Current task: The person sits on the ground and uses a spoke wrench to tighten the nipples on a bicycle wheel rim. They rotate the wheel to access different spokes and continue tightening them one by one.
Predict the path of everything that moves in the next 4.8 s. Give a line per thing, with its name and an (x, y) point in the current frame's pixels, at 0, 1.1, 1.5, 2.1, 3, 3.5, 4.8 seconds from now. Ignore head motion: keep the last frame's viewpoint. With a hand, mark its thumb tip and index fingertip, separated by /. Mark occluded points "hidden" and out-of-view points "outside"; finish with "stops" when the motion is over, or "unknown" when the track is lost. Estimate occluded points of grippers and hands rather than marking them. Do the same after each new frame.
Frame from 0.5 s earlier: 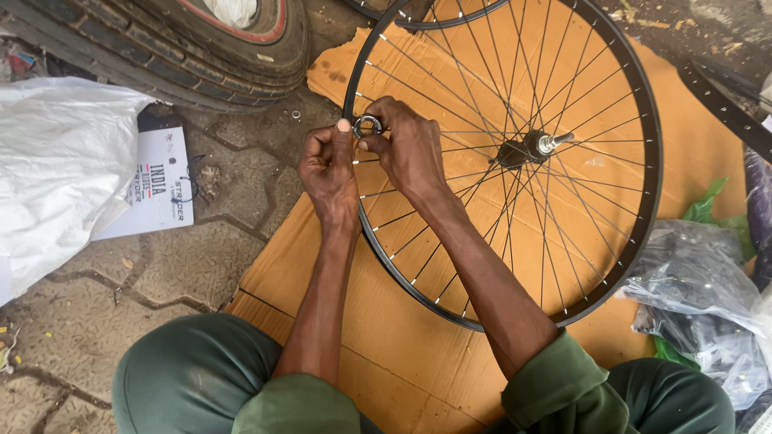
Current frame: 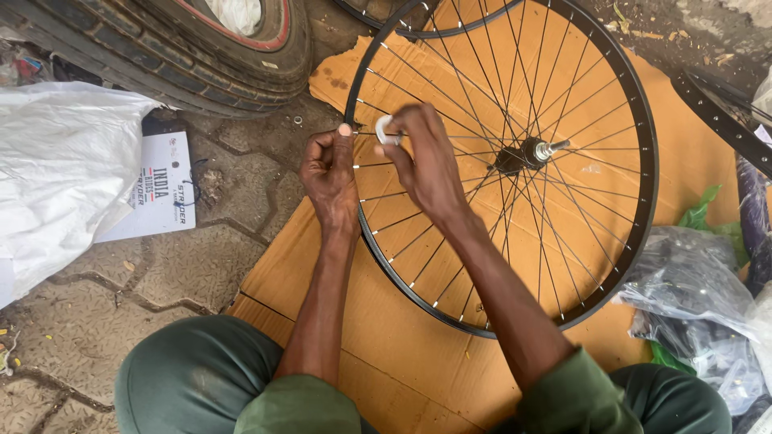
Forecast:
small round metal spoke wrench: (387, 129) (385, 163) (372, 199) (373, 206) (444, 252) hidden hidden
black spoked bicycle wheel: (504, 157) (503, 157) (504, 158) (505, 159) (495, 144) (754, 119) (768, 147)
left hand: (343, 127)/(346, 141) (342, 129)/(345, 141) (341, 130)/(344, 143) (343, 126)/(344, 139) (422, 117)/(400, 84) outside (394, 230)/(375, 201)
right hand: (380, 147)/(393, 128) (383, 179)/(388, 161) (369, 188)/(381, 203) (369, 216)/(386, 207) (435, 281)/(450, 253) (672, 232)/(667, 229) (574, 3)/(558, 12)

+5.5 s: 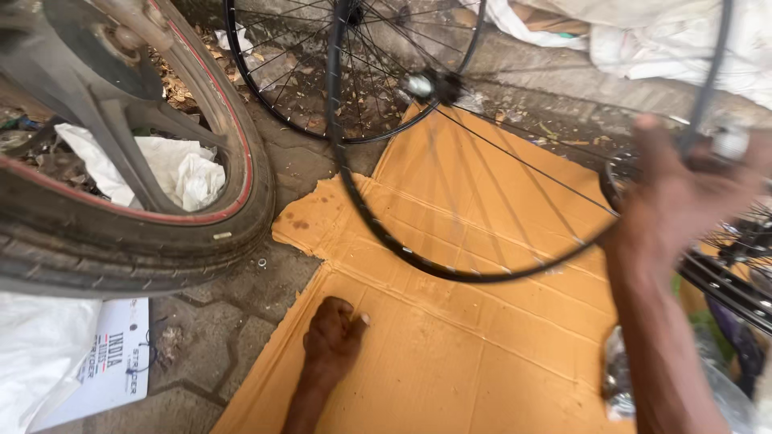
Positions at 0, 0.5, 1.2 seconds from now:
small round metal spoke wrench: (727, 142) (493, 391) (570, 331)
black spoked bicycle wheel: (513, 90) (442, 268) (439, 273)
left hand: (365, 319)/(347, 314) (247, 277)/(306, 274) (332, 324)/(317, 337)
right hand: (633, 138)/(716, 121) (488, 408)/(498, 399) (545, 332)/(564, 334)

